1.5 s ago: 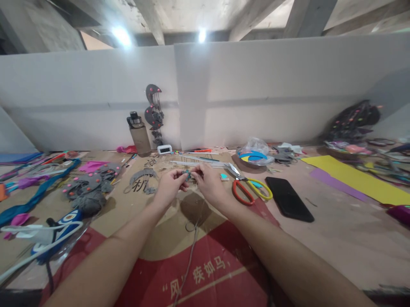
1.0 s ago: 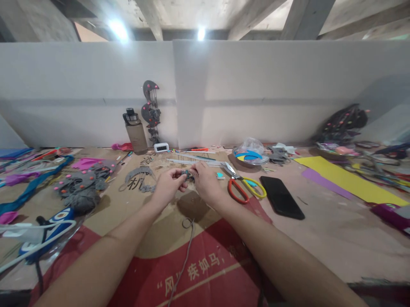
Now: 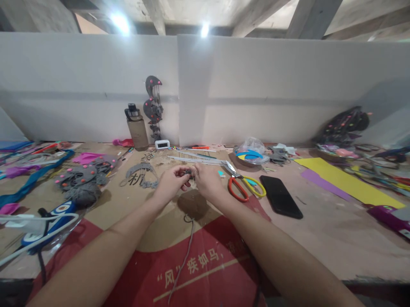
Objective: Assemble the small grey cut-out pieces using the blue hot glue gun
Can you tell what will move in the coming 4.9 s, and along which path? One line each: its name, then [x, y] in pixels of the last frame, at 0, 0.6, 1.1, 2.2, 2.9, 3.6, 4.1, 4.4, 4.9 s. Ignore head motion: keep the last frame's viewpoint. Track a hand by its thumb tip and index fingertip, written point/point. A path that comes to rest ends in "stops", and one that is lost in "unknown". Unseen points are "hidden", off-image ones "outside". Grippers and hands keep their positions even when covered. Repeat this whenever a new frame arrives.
left hand: [193, 174]/[193, 171] [192, 174]/[192, 175] [190, 173]/[190, 176] [189, 170]/[188, 171] [190, 170]/[187, 169] [190, 170]/[187, 170] [186, 168]/[185, 168] [187, 169]/[184, 168] [191, 170]/[189, 171]

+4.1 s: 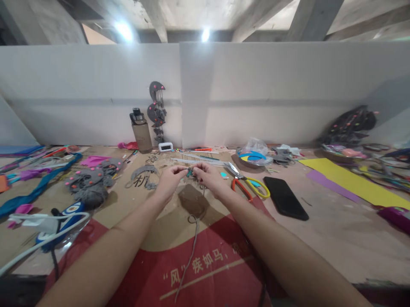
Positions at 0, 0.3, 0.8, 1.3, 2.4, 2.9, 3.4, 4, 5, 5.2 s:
small teal cut-out wrapped in grey yarn: [190, 172] [190, 171] [193, 174] [191, 175] [198, 179] [199, 180] [197, 184] [196, 183] [157, 164] [154, 162]
grey yarn strand: [197, 229] [196, 229] [197, 229] [197, 230] [193, 224] [194, 225] [195, 229] [197, 229] [221, 218] [196, 174]
left hand: [190, 170]/[189, 170] [190, 170]/[188, 169] [195, 171]/[193, 172] [194, 171]/[191, 174] [180, 178]/[181, 182] [189, 174]/[187, 173] [199, 182]/[197, 183] [198, 181]/[196, 183] [155, 162]/[154, 163] [152, 162]/[150, 162]
right hand: [194, 169]/[193, 170] [195, 169]/[194, 170] [196, 172]/[195, 174] [194, 173]/[195, 175] [203, 180]/[202, 181] [203, 180]/[204, 182] [201, 183]/[202, 185] [199, 182]/[200, 181] [208, 184]/[211, 188] [222, 179]/[222, 184]

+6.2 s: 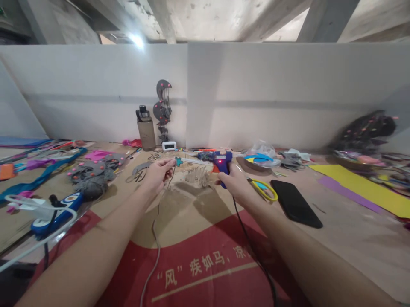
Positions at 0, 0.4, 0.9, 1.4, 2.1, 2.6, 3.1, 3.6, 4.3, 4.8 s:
small teal cut-out wrapped in grey yarn: [178, 161] [182, 163] [184, 164] [185, 164] [186, 165] [186, 165] [181, 162] [187, 163] [189, 168] [189, 170]
grey yarn strand: [154, 232] [154, 232] [156, 233] [156, 234] [156, 235] [156, 235] [155, 234] [154, 236] [158, 240] [161, 242]
blue hot glue gun: [219, 159] [213, 163] [209, 166] [209, 166] [209, 167] [209, 166] [220, 162] [212, 180] [224, 182] [224, 182]
left hand: [178, 161]/[175, 164] [181, 162]/[178, 168] [183, 163]/[180, 168] [185, 163]/[182, 168] [186, 164]/[182, 168] [186, 163]/[182, 168] [181, 162]/[179, 163] [186, 165]/[186, 165] [188, 166]/[188, 167] [189, 167]/[188, 170]
right hand: [218, 175]/[218, 168] [209, 178]/[207, 173] [207, 179]/[204, 173] [206, 179]/[204, 169] [205, 180]/[203, 172] [206, 180]/[203, 173] [215, 170]/[212, 170] [212, 171]/[217, 175] [193, 167]/[194, 168] [193, 171]/[193, 174]

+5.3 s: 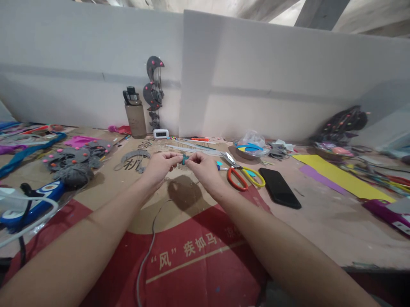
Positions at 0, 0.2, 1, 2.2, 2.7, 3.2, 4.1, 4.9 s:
left hand: [184, 157]/[183, 160] [184, 158]/[183, 160] [183, 161]/[182, 161] [185, 160]/[184, 161] [183, 161]/[182, 163] [171, 164]/[170, 162] [183, 159]/[182, 164] [186, 161]/[183, 164]

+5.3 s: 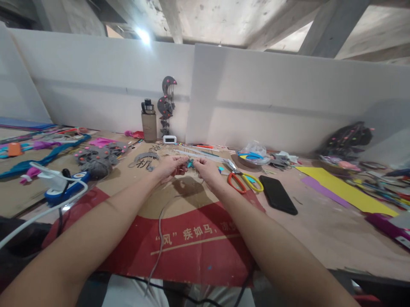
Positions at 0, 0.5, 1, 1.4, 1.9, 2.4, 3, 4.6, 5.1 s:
small teal cut-out wrapped in grey yarn: [190, 164] [188, 161] [188, 160] [188, 160] [187, 161] [190, 164] [189, 164] [177, 151] [176, 151]
grey yarn strand: [160, 219] [161, 218] [166, 219] [171, 219] [171, 219] [172, 219] [172, 220] [171, 218] [172, 216]
blue hot glue gun: hidden hidden hidden hidden hidden hidden hidden [208, 171] [213, 148]
left hand: [189, 158]/[189, 163] [187, 157]/[185, 161] [187, 158]/[185, 159] [188, 158]/[186, 160] [187, 159]/[185, 162] [190, 161]/[190, 163] [191, 163]/[189, 164] [176, 149]/[173, 150] [176, 150]/[173, 152]
right hand: [194, 162]/[195, 167] [192, 164]/[195, 158] [195, 160]/[196, 164] [197, 159]/[194, 166] [191, 163]/[193, 159] [194, 162]/[193, 165] [193, 164]/[193, 167] [209, 177]/[216, 176] [210, 160]/[210, 155]

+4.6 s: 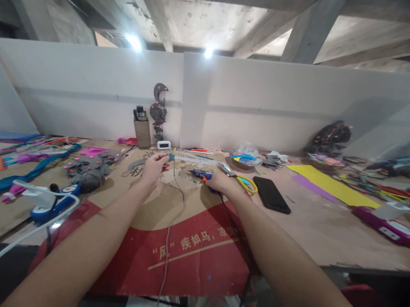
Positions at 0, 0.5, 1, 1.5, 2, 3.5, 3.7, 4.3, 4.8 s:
small teal cut-out wrapped in grey yarn: [172, 158] [171, 158] [172, 159] [173, 160] [174, 160] [175, 163] [179, 164] [187, 166] [190, 167]
blue hot glue gun: [204, 176] [208, 153] [195, 157] [193, 160] [192, 160] [204, 164] [205, 171] hidden hidden
left hand: [170, 156]/[168, 157] [171, 157]/[168, 159] [171, 158]/[167, 160] [173, 158]/[168, 160] [174, 159]/[170, 161] [174, 161]/[171, 161] [178, 163]/[175, 163] [186, 166]/[184, 166] [190, 168]/[186, 167]
right hand: [205, 182]/[212, 181] [205, 165]/[205, 160] [190, 168]/[192, 164] [189, 169]/[191, 161] [190, 170]/[191, 162] [200, 171]/[201, 171] [204, 174]/[210, 175] [192, 167]/[194, 167] [194, 164]/[194, 172]

